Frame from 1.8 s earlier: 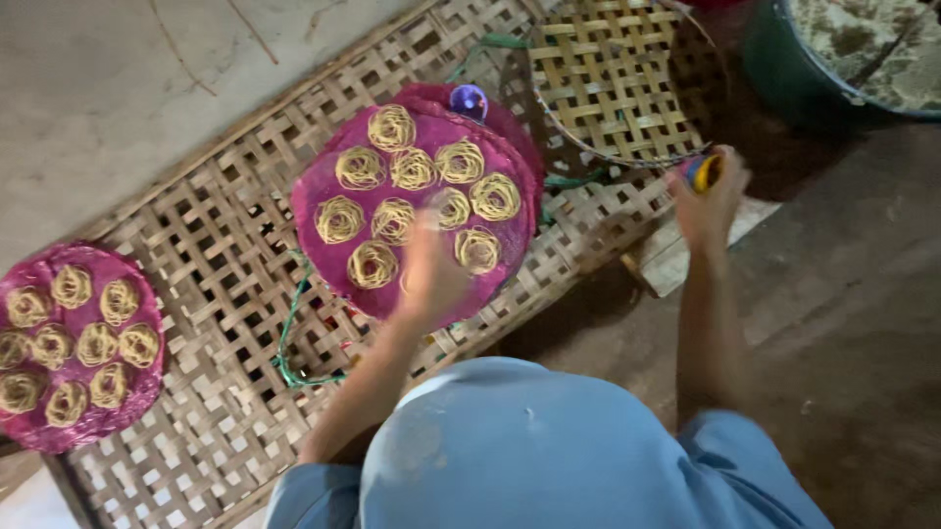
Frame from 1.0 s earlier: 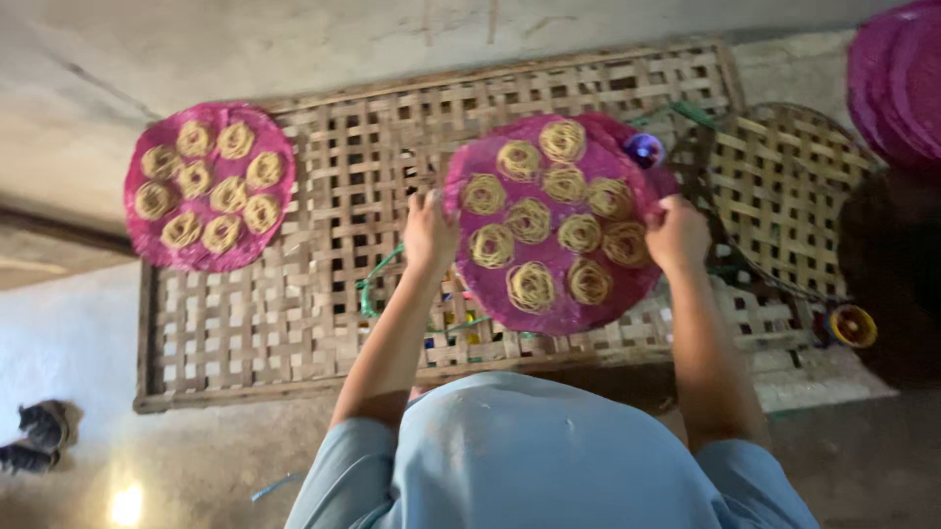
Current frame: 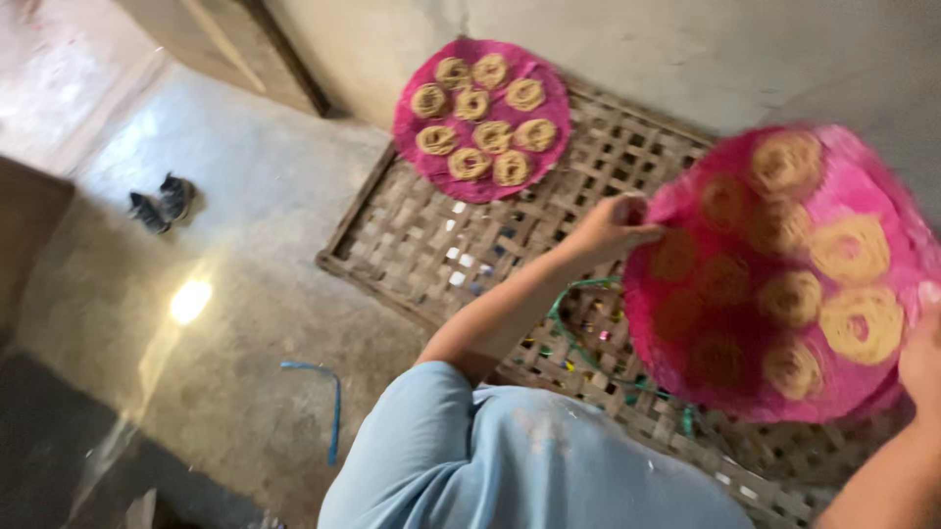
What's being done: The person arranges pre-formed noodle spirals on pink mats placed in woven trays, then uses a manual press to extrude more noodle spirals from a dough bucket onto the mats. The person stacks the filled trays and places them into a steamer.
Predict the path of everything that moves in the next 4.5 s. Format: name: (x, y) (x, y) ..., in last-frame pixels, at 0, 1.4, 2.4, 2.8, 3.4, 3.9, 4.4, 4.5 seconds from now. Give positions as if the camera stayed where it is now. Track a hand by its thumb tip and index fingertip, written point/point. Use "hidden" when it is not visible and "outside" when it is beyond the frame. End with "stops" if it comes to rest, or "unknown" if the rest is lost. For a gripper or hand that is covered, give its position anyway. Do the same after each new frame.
pink mat with tan noodle spirals: (784, 273) (449, 200) stops
crimson mat with tan noodle spirals: hidden outside outside outside outside outside outside (927, 431)
round woven bamboo tray: hidden (744, 356) outside outside stops
small blue plastic cup: (924, 367) (924, 367) (924, 367) (919, 355) (793, 485) outside outside outside
small light green plastic cup: hidden hidden (703, 287) (730, 334) (754, 447) hidden hidden hidden
small purple plastic cup: hidden hidden (744, 448) (744, 448) (750, 470) hidden hidden hidden
left hand: (665, 227)/(659, 217) (682, 299)/(686, 285) (698, 311)/(701, 273) (744, 364)/(743, 328) (729, 464)/(778, 431) (708, 339)/(718, 306) (700, 297)/(697, 285) (713, 283)/(709, 274)
right hand: (911, 302)/(922, 291) (835, 476)/(834, 481) outside (907, 330)/outside (767, 490)/(833, 455) outside (892, 432)/(912, 433) (895, 431)/(928, 429)

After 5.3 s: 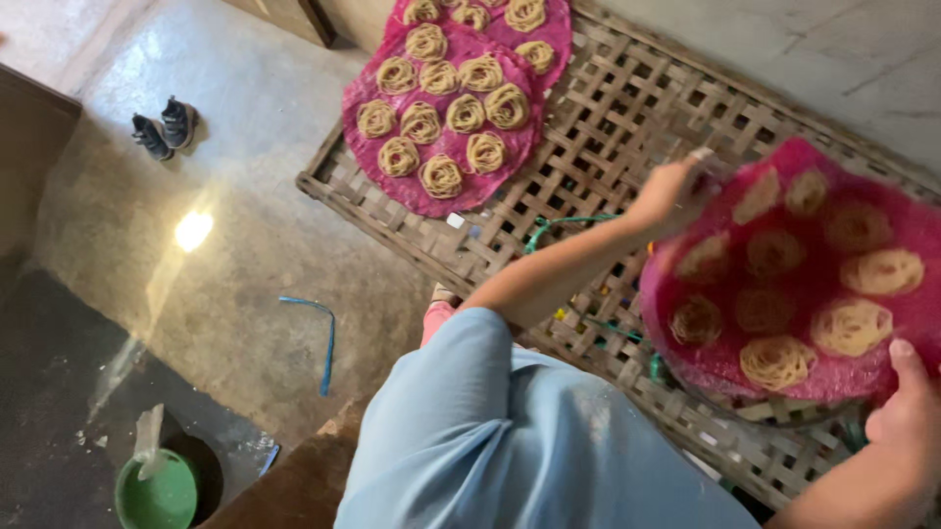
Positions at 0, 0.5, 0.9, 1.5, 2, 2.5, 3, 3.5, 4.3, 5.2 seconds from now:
crimson mat with tan noodle spirals: (794, 276) (442, 156) (443, 169) (450, 179) stops
round woven bamboo tray: hidden (739, 295) (766, 303) (782, 309) outside outside stops
small orange plastic cup: (657, 240) (657, 240) (657, 240) (657, 240) (660, 241) (626, 244) (644, 257) (750, 318) outside hidden
small dark green plastic cup: hidden hidden hidden hidden (747, 403) (812, 353) (936, 276) (905, 315) outside outside
small blue plastic cup: hidden hidden hidden hidden (844, 264) (844, 264) (918, 274) (887, 310) outside hidden
tan noodle spiral: hidden hidden hidden hidden (829, 286) (829, 286) (882, 270) (835, 333) (836, 332) (845, 300)
left hand: (715, 181)/(727, 170) (375, 101)/(374, 95) (459, 155)/(462, 135) (630, 253)/(640, 245) (658, 260)/(665, 218) (633, 258)/(632, 223) (648, 273)/(650, 235) (746, 342)/(766, 299) (805, 349)/(803, 321) (850, 296)/(848, 281)
right hand: (889, 355)/(899, 353) (541, 189)/(546, 192) (719, 354)/(758, 364) (831, 425)/(813, 430) outside (822, 348)/(850, 330) (919, 250)/outside (909, 295)/(909, 293) outside (920, 519)/outside

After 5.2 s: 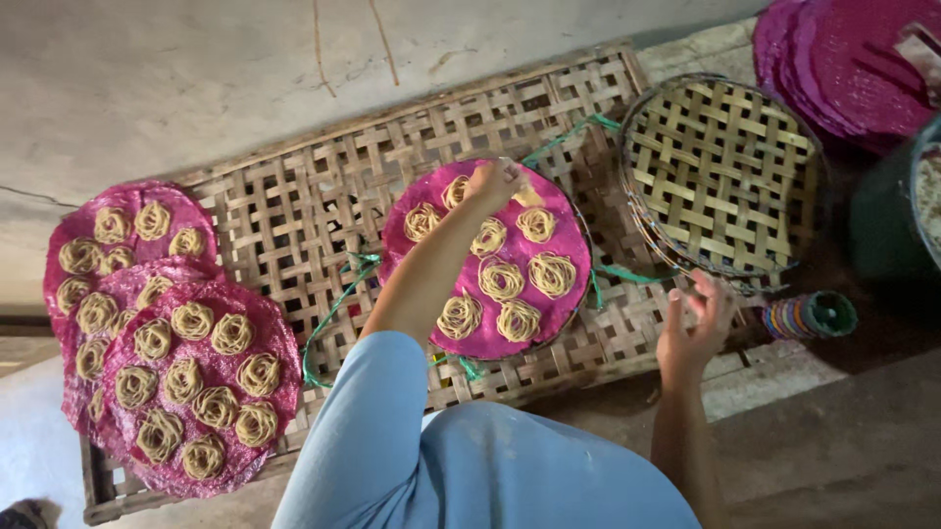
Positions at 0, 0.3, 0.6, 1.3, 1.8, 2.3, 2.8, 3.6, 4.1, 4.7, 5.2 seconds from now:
magenta mat with tan noodle spirals: (488, 259) (488, 259) (489, 253) (462, 230) (234, 224) (234, 224) (234, 224) (234, 224) (234, 224) (234, 224) hidden
woven tray with green strings: hidden hidden hidden hidden (467, 260) (467, 260) (467, 260) (489, 260) (524, 240) outside outside
tan noodle spiral: (522, 191) (511, 196) (514, 194) (481, 164) (232, 167) (232, 167) hidden hidden hidden hidden hidden
left hand: (529, 181)/(522, 172) (448, 187)/(445, 163) (397, 268)/(383, 256) (340, 228)/(332, 225) (100, 302)/(55, 297) (238, 333)/(222, 309) (294, 297)/(289, 296) (391, 276)/(389, 290) (444, 244)/(426, 229) outside/(911, 146) outside
right hand: (673, 290)/(692, 275) (579, 262)/(591, 238) (568, 237)/(580, 226) (515, 192)/(525, 196) (306, 222)/(302, 184) (382, 350)/(382, 323) (507, 377)/(525, 358) (856, 383)/(874, 366) outside outside outside

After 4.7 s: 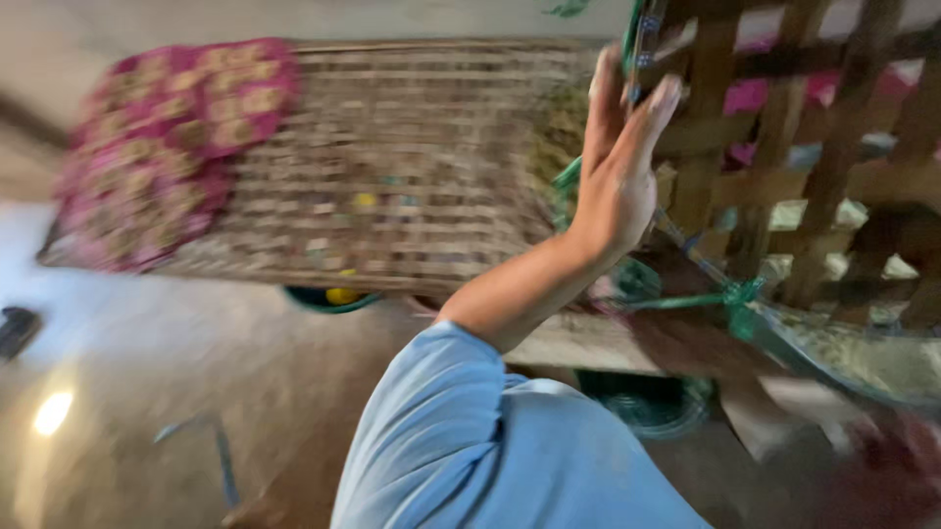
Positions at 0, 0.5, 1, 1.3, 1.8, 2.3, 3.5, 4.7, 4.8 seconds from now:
woven tray with green strings: (801, 169) outside outside outside outside outside outside (934, 254) (934, 254)
stack of colorful plastic cups: (623, 291) (623, 291) (623, 291) (623, 291) (623, 291) (623, 291) (623, 291) (620, 286) (678, 284)
small dark green plastic cup: (636, 282) (636, 282) (636, 282) (636, 282) (636, 282) (636, 282) (636, 282) (613, 276) (671, 271)
left hand: (652, 123)/(620, 58) outside outside outside outside outside outside (643, 269)/(597, 275) (704, 277)/(653, 273)
right hand: (923, 431)/(921, 395) outside outside outside outside outside outside unknown

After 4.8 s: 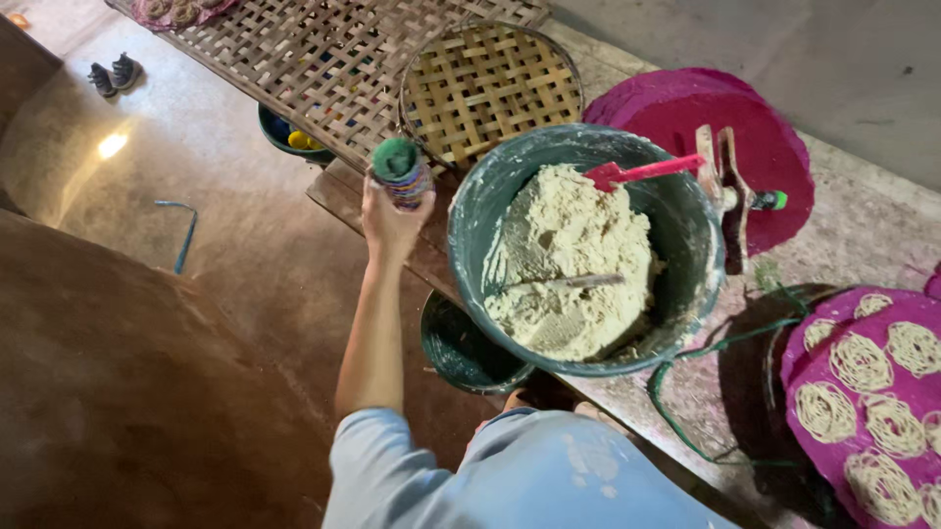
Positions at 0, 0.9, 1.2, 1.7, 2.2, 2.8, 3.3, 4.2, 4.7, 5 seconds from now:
round woven bamboo tray: (490, 91) (490, 91) (490, 91) (490, 91) (490, 91) (490, 91) (490, 91) (490, 91) (490, 91) (510, 77)
stack of colorful plastic cups: (404, 176) (789, 451) (700, 388) (696, 387) (724, 391) stops
small orange plastic cup: hidden hidden outside outside outside (781, 336) (891, 381) (828, 361) stops
small dark green plastic cup: (396, 157) (929, 474) (895, 354) (868, 342) outside outside outside hidden hidden hidden
small blue plastic cup: hidden (868, 456) (857, 344) (832, 334) outside outside stops
left hand: (434, 188)/(388, 157) (807, 489)/(799, 417) (715, 412)/(704, 360) (704, 415)/(691, 351) (718, 401)/(712, 355) (680, 301)/(674, 276) (787, 355)/(779, 332) (472, 222)/(461, 203) (450, 139)/(443, 160) (464, 113)/(455, 134)
right hand: (891, 437)/(935, 409) (885, 497)/(884, 419) (850, 377)/(871, 325) (823, 364)/(858, 318) outside outside outside outside outside outside

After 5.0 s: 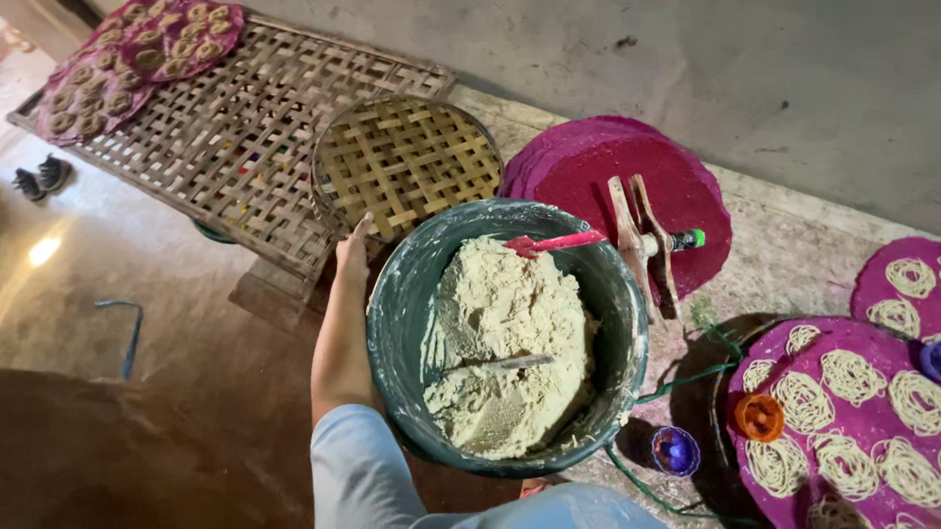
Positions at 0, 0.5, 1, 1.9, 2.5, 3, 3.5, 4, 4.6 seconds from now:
round woven bamboo tray: hidden (292, 134) (407, 323) (342, 405) stops
round woven bamboo tray: hidden (286, 122) (408, 317) (423, 305) stops
round woven bamboo tray: (407, 165) (275, 113) (406, 321) outside (851, 440) (854, 455) stops
left hand: (373, 200)/(371, 217) (236, 173)/(236, 168) (356, 409)/(351, 395) (730, 451)/(706, 400) (694, 450)/(666, 419) outside outside outside outside
right hand: (895, 471)/(893, 455) (788, 377)/(784, 363) (524, 291)/(535, 245) outside outside outside outside outside outside

